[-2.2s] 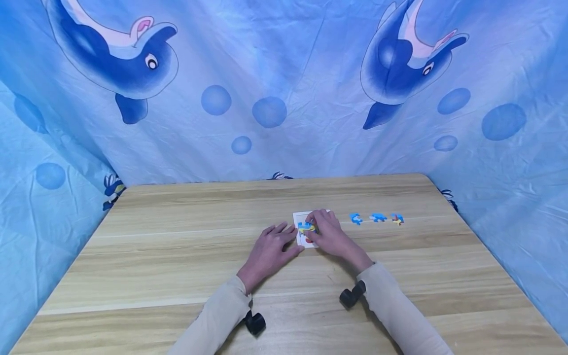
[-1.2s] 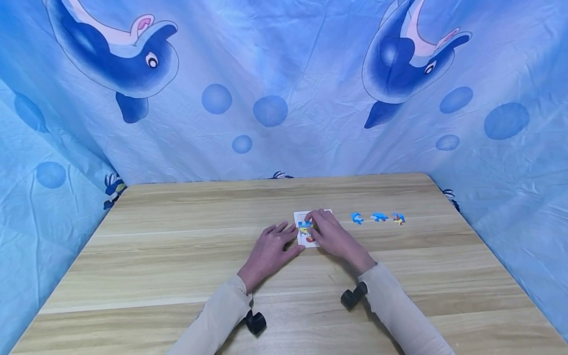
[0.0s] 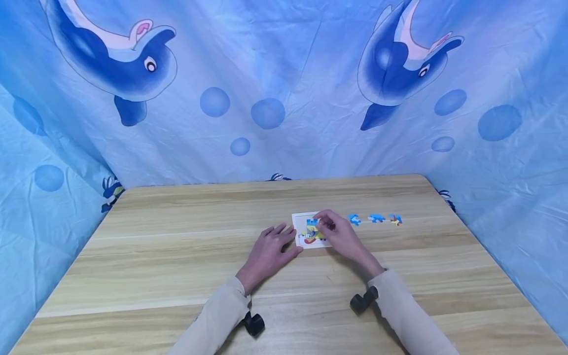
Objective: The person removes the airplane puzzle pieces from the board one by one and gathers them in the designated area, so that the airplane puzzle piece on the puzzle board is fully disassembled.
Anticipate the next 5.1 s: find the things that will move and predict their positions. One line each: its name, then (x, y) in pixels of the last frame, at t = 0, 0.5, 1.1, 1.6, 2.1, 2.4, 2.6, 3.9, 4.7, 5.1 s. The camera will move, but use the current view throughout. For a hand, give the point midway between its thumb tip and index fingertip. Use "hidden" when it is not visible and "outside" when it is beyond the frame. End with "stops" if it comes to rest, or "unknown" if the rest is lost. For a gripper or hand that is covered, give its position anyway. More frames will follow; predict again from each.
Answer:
blue and yellow puzzle piece: (312, 226) (327, 228) (349, 233) (359, 240) (363, 240) (362, 240) (362, 240) hidden (364, 241) (364, 241)
right hand: (310, 224) (328, 227) (349, 232) (359, 238) (363, 240) (362, 239) (362, 239) (334, 233) (309, 230) (310, 229)

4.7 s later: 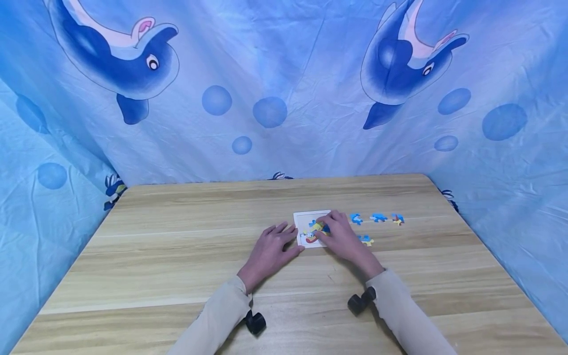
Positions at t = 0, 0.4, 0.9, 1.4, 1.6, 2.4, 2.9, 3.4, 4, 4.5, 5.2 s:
yellow puzzle piece with blue tabs: (317, 227) (316, 225) (315, 224) (313, 224) (315, 222) (344, 227) (366, 230) (384, 236) (388, 241) stops
right hand: (311, 229) (312, 228) (310, 227) (309, 225) (313, 222) (344, 225) (365, 229) (384, 235) (389, 241) (387, 240) (381, 234)

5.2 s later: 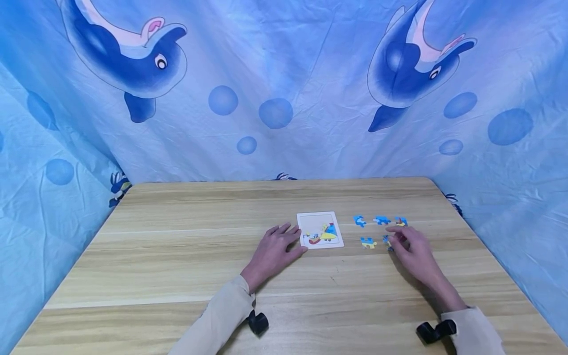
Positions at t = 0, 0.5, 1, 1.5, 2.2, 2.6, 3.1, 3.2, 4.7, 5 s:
blue, yellow and red puzzle piece: (330, 229) (330, 229) (330, 229) (330, 228) (329, 227) (330, 226) (329, 227) (328, 227) (386, 236) (397, 240)
right hand: (385, 236) (344, 234) (326, 230) (325, 229) (326, 228) (325, 227) (324, 225) (324, 224) (389, 233) (400, 235)

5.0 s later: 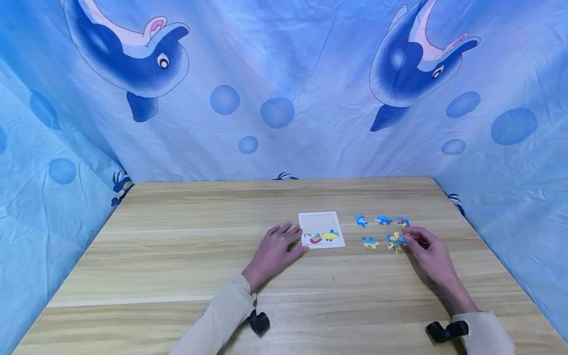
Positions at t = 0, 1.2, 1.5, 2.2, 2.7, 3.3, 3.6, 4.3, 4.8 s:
blue, yellow and red puzzle piece: (399, 240) (413, 245) stops
right hand: (402, 234) (418, 243) (416, 242) (416, 238) (392, 235) (350, 236) (332, 236) (309, 239) (308, 240)

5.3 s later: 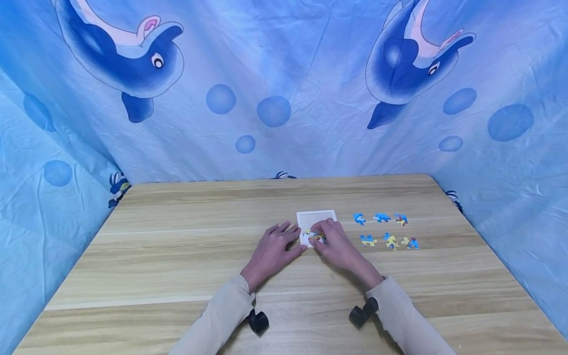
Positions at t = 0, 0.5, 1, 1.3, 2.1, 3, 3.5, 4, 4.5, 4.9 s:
white and red corner puzzle piece: (307, 238) (307, 238) (307, 238) (307, 237) (307, 237) (309, 236) (324, 236) (338, 239) (351, 244) (363, 249)
right hand: (307, 239) (306, 240) (306, 240) (306, 239) (307, 239) (309, 233) (322, 233) (336, 237) (351, 242) (362, 247)

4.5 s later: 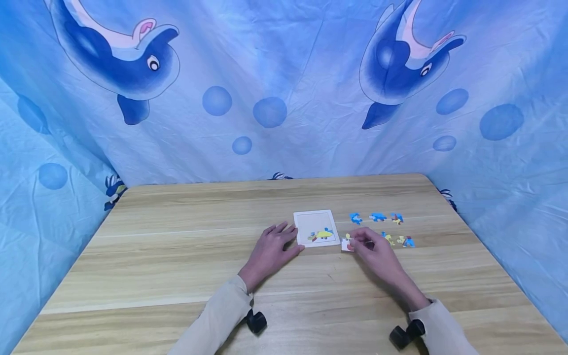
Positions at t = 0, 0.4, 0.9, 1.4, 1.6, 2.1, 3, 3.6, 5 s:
white and red corner puzzle piece: (347, 244) (359, 248) (368, 256) (373, 264) (374, 264) (372, 265) (370, 267) hidden hidden
right hand: (347, 241) (358, 246) (368, 252) (374, 261) (374, 263) (373, 262) (361, 252) (335, 245) (314, 238)

